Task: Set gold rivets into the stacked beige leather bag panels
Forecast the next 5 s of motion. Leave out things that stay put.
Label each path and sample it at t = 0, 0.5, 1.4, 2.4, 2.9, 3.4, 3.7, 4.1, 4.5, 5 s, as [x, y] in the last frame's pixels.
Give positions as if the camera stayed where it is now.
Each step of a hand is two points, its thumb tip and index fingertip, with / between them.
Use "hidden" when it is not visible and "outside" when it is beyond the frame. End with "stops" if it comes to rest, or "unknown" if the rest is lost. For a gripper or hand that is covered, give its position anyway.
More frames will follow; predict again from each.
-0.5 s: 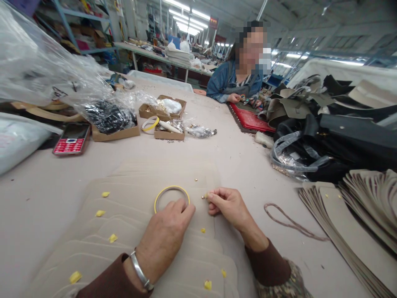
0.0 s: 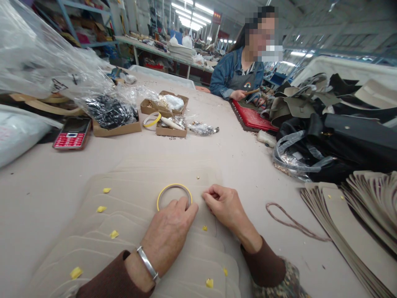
yellow tape roll: [174, 199] [170, 202] [176, 200] [174, 194] [166, 200] [168, 200] [168, 201] [167, 201] [167, 200] [173, 201]
left hand: [181, 215]/[190, 220] [181, 215]/[187, 221] [193, 212]/[199, 192] [190, 205]/[190, 210] [183, 210]/[184, 217] [180, 215]/[183, 221] [178, 216]/[183, 221] [180, 215]/[183, 220] [182, 214]/[184, 219] [189, 212]/[197, 200]
right hand: [206, 196]/[204, 201] [208, 198]/[205, 201] [202, 208]/[194, 206] [206, 191]/[204, 194] [206, 192]/[204, 194] [203, 216]/[200, 222] [201, 215]/[198, 221] [204, 219]/[202, 223] [200, 215]/[197, 217] [204, 211]/[197, 206]

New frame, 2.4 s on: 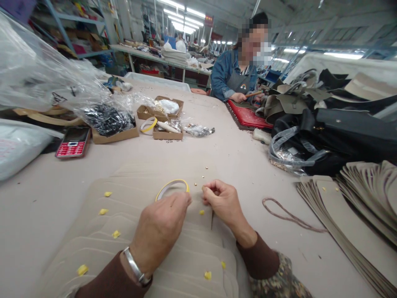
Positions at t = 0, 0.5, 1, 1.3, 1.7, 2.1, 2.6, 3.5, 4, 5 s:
yellow tape roll: [172, 194] [164, 199] [167, 200] [167, 201] [166, 200] [166, 200] [171, 199] [169, 197] [166, 196] [167, 201]
left hand: [186, 203]/[187, 208] [181, 208]/[182, 215] [179, 213]/[182, 219] [177, 215]/[182, 219] [179, 213]/[182, 218] [180, 212]/[183, 217] [186, 209]/[193, 198] [182, 208]/[188, 214] [180, 208]/[186, 213] [177, 214]/[183, 217]
right hand: [202, 190]/[201, 192] [202, 190]/[201, 192] [201, 213]/[199, 219] [200, 213]/[196, 218] [202, 216]/[200, 220] [198, 212]/[196, 215] [201, 208]/[194, 203] [193, 206]/[193, 210] [192, 204]/[190, 208] [200, 193]/[199, 197]

